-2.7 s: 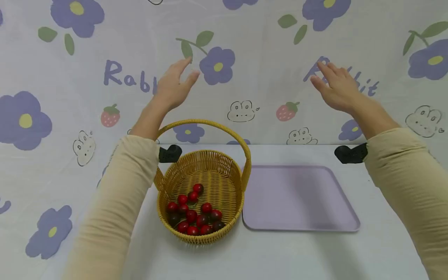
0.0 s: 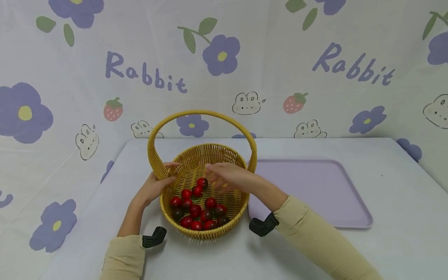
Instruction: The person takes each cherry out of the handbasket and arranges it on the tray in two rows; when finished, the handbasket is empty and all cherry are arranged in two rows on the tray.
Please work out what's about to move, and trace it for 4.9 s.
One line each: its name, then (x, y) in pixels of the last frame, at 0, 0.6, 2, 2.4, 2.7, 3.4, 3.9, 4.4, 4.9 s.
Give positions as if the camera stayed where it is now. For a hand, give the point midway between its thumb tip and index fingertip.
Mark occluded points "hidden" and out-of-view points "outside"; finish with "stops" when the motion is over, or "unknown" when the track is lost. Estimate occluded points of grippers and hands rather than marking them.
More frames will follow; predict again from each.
red cherry: (202, 184) (202, 184) (201, 187) (201, 178) (204, 177) (218, 185) (243, 201) (269, 192) (273, 186)
right hand: (212, 168) (208, 171) (204, 182) (205, 174) (207, 174) (220, 177) (242, 194) (266, 188) (270, 180)

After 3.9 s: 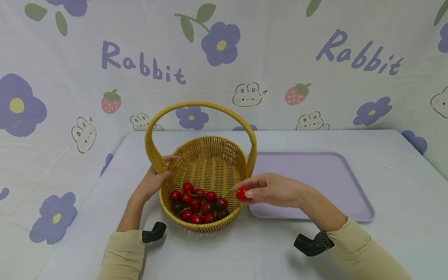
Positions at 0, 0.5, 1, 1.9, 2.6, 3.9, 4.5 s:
red cherry: (243, 194) (269, 185) (274, 179) (265, 172) (260, 168) stops
right hand: (242, 187) (266, 181) (271, 173) (262, 167) (257, 163) (265, 161) (258, 176)

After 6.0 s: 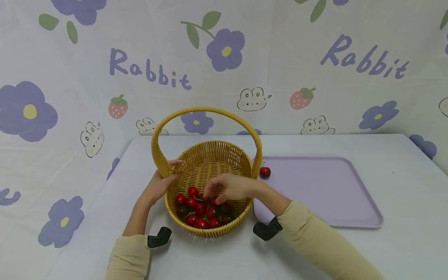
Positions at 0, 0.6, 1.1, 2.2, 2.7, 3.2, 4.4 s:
red cherry: (215, 201) (214, 194) (213, 186) (220, 186) (231, 197) (255, 196) (281, 177)
right hand: (216, 194) (215, 189) (214, 183) (222, 182) (231, 189) (256, 192) (279, 172)

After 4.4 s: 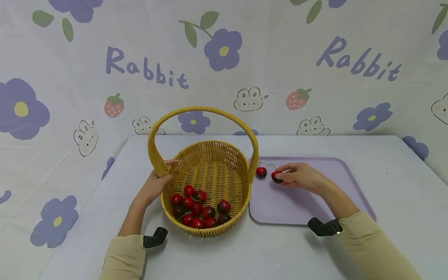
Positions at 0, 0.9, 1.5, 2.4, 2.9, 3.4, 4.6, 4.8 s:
right hand: (276, 172) (270, 166) (270, 165) (271, 167) (275, 164) (281, 158) (232, 191) (224, 193)

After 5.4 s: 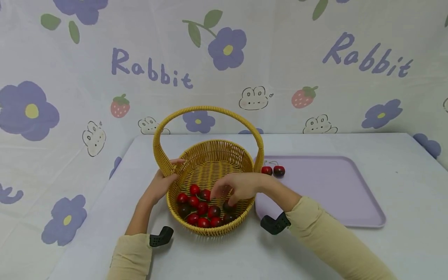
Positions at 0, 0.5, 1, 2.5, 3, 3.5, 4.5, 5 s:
red cherry: (229, 206) (228, 204) (221, 196) (254, 193) (281, 172) (291, 153) (291, 170) (289, 172)
right hand: (225, 196) (228, 201) (221, 192) (254, 187) (280, 166) (290, 149) (288, 164) (287, 165)

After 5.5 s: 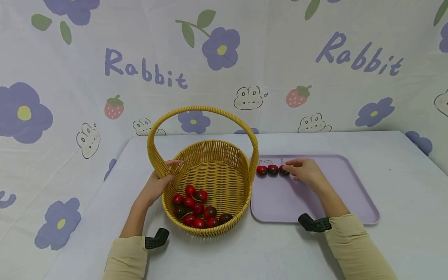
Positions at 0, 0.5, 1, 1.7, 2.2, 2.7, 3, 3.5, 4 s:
right hand: (283, 163) (282, 164) (286, 160) (284, 157) (265, 173) (239, 189) (226, 195) (218, 204) (224, 212)

